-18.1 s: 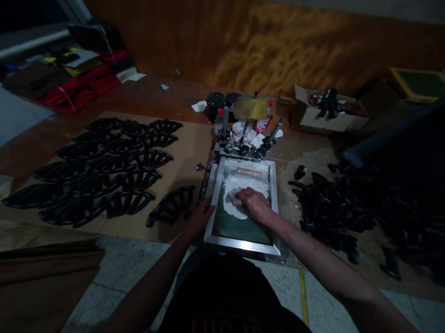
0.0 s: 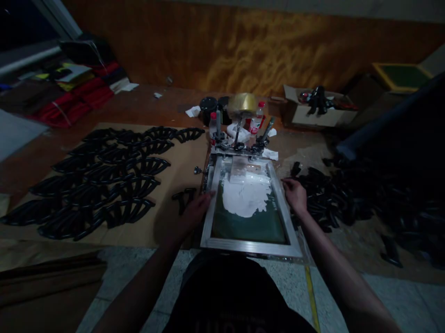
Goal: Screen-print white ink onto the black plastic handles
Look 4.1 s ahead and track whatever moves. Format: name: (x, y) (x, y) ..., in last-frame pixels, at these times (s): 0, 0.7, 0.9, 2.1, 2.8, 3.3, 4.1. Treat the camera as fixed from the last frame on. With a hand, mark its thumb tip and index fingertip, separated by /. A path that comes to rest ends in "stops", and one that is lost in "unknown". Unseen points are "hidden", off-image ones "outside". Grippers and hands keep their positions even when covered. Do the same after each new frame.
aluminium screen-printing frame: (249, 203) (244, 203) (244, 203) (248, 167) (256, 162) (251, 202) (243, 203)
small ink squeegee: (238, 169) (239, 200) (236, 210) (242, 145) (242, 145) (242, 145) (242, 209)
left hand: (209, 198)/(214, 193) (214, 206)/(213, 196) (214, 206)/(212, 197) unknown

